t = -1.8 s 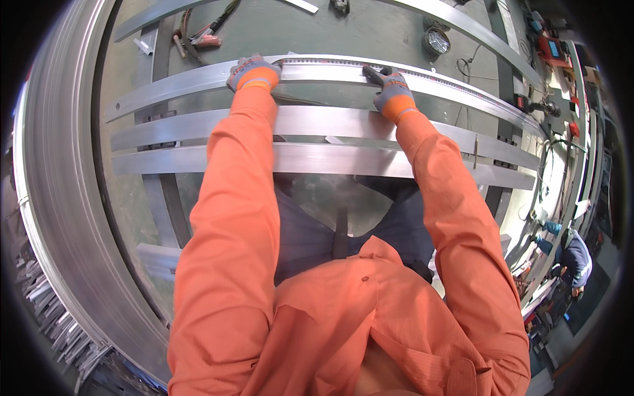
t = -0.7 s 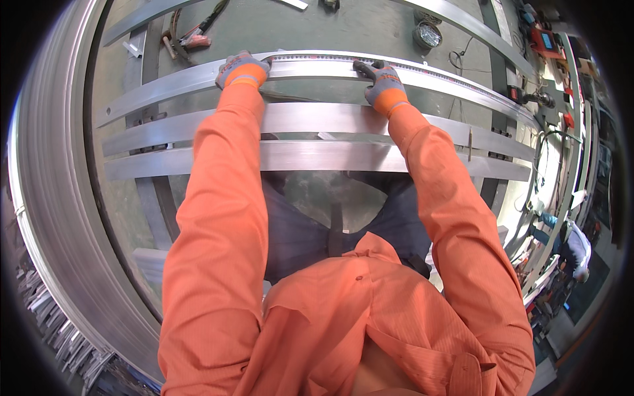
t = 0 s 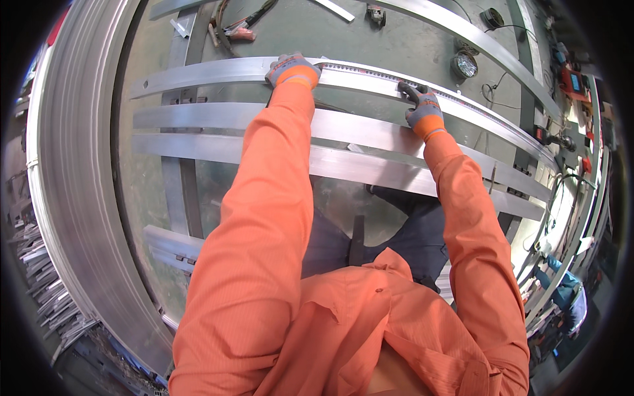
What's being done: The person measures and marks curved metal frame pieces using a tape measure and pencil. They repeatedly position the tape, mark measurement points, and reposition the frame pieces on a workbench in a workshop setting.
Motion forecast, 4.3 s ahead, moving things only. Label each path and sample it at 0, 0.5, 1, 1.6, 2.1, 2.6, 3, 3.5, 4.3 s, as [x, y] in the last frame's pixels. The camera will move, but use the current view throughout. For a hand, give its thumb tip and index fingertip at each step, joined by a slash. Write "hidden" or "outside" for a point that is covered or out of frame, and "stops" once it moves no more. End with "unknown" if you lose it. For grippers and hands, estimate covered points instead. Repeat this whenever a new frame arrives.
red tape measure: [325, 65] [325, 66] [325, 66] [325, 66] [321, 66] [299, 67] [292, 103] [332, 235] [350, 183]
left hand: [319, 66]/[295, 60] [321, 66]/[295, 61] [320, 66]/[295, 61] [318, 67]/[296, 60] [318, 66]/[294, 64] [293, 66]/[268, 64] [290, 105]/[273, 99] [327, 225]/[320, 211] [353, 182]/[344, 171]
right hand: [411, 111]/[401, 86] [408, 111]/[403, 87] [412, 111]/[400, 86] [412, 110]/[400, 85] [409, 111]/[399, 86] [389, 111]/[386, 80] [432, 125]/[424, 112] [497, 210]/[496, 202] [496, 205]/[494, 194]

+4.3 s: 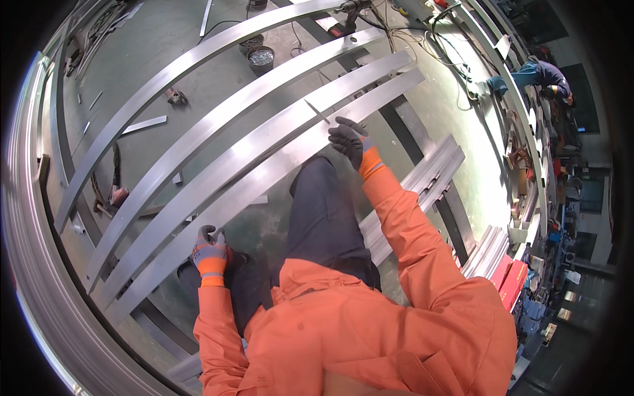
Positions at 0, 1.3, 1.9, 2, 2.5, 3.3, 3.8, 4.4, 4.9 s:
black cordless drill: [348, 17] [231, 51] [106, 194] [107, 192] [109, 195] [102, 207] [101, 213] [96, 186] [204, 155]
left hand: [222, 233]/[213, 231] [177, 257]/[172, 278] [148, 282]/[166, 294] [148, 283]/[166, 293] [149, 280]/[168, 298] [148, 279]/[167, 292] [147, 280]/[165, 291] [148, 279]/[166, 290] [154, 287]/[168, 304]
right hand: [341, 125]/[337, 118] [249, 56]/[242, 50] [118, 185]/[125, 182] [117, 184]/[125, 180] [124, 187]/[125, 182] [110, 192]/[110, 186] [107, 198]/[109, 189] [105, 177]/[106, 170] [214, 169]/[200, 153]

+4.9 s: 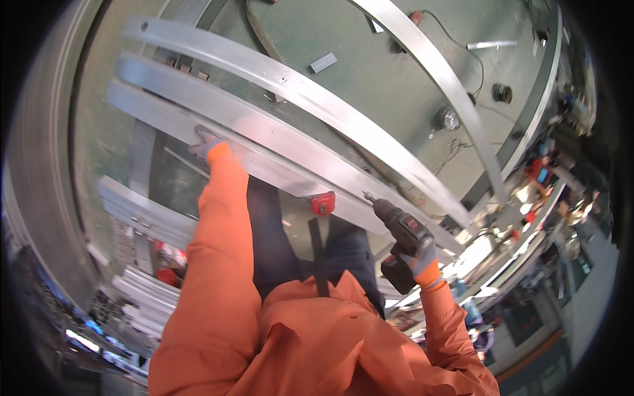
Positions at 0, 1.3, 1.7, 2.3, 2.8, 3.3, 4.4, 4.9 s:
red tape measure: [323, 203] [323, 203] [323, 203] [316, 198] [317, 196] [347, 233] [300, 245] [295, 133]
pencil: [421, 231] [421, 231] [421, 231] [421, 231] [421, 223] hidden [283, 206] hidden
black cordless drill: [404, 236] [402, 248] [408, 256] [426, 242] [439, 247] stops
curved aluminum bar: [347, 117] [362, 124] [350, 107] stops
left hand: [201, 130]/[190, 150] [344, 116]/[351, 95] [350, 166]/[364, 150] [305, 209]/[311, 185] [314, 212]/[309, 182] [341, 238]/[333, 215] [157, 132]/[160, 127] [152, 127]/[153, 116]
right hand: [396, 252]/[404, 224] [386, 259]/[386, 253] [391, 269]/[401, 253] [421, 256]/[430, 238] [409, 223]/[418, 219] [352, 248]/[359, 224] [277, 219]/[287, 220] [281, 102]/[284, 111]

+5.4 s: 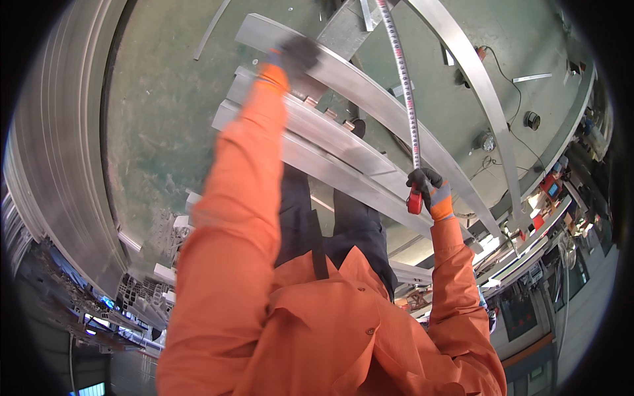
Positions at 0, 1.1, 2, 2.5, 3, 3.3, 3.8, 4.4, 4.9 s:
red tape measure: [415, 200] [406, 150] [361, 109] [351, 112] [301, 57] [350, 119] [281, 45] [364, 105] [362, 107]
pencil: hidden hidden hidden [318, 82] [289, 78] [295, 46] [297, 55] stops
left hand: [294, 51]/[296, 45] [238, 33]/[233, 31] [336, 112]/[342, 81] [340, 115]/[340, 97] [340, 121]/[335, 96] [340, 117]/[339, 101] [339, 119]/[333, 105] [336, 125]/[334, 100] [336, 117]/[337, 97]
right hand: [415, 174]/[410, 177] [407, 134]/[406, 127] [357, 89]/[371, 101] [335, 60]/[320, 66] [293, 77]/[296, 53] [301, 57]/[287, 40] [291, 51]/[294, 49] stops

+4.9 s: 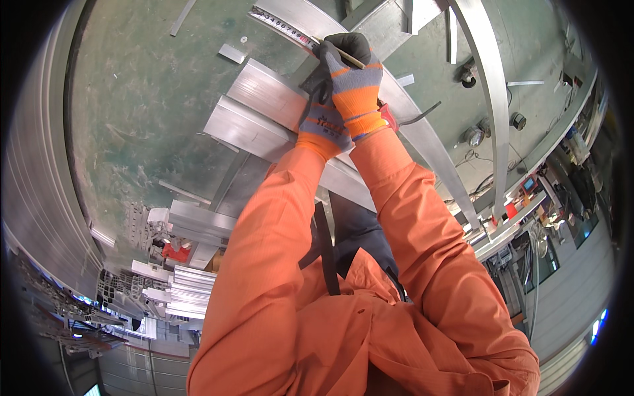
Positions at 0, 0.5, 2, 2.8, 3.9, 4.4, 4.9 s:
red tape measure: [388, 118] [386, 117] [385, 117] [378, 122] [458, 199] [447, 188] [447, 192]
pencil: [344, 54] [341, 52] [344, 50] [394, 110] [469, 197] [447, 180] [437, 167]
left hand: [355, 123]/[357, 99] [353, 125]/[355, 103] [348, 127]/[350, 97] [342, 114]/[364, 83] [427, 191]/[444, 176] [447, 199]/[453, 177] [444, 203]/[451, 180]
right hand: [322, 46]/[328, 45] [319, 45]/[324, 44] [325, 42]/[327, 39] [375, 141]/[388, 117] [452, 201]/[461, 193] [443, 168]/[442, 158] [433, 161]/[434, 160]

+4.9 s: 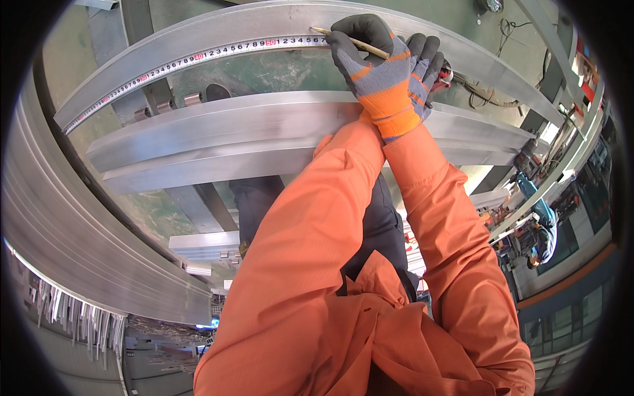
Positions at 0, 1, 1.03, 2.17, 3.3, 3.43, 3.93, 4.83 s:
red tape measure: [444, 75] [442, 72] [442, 71] [424, 84] [416, 81] [416, 81] [424, 87] [451, 72]
pencil: [355, 43] [355, 45] [355, 44] [437, 89] [419, 83] [423, 87] [432, 107] [470, 57]
left hand: [450, 101]/[440, 50] [445, 104]/[438, 49] [445, 104]/[438, 49] [423, 102]/[423, 57] [424, 98]/[430, 54] [424, 100]/[427, 51] [434, 114]/[427, 50] [439, 106]/[436, 54]
right hand: [330, 40]/[336, 37] [332, 38]/[336, 36] [332, 39]/[336, 36] [429, 85]/[441, 83] [417, 71]/[411, 73] [432, 70]/[422, 73] [448, 84]/[432, 84] [454, 83]/[456, 56]

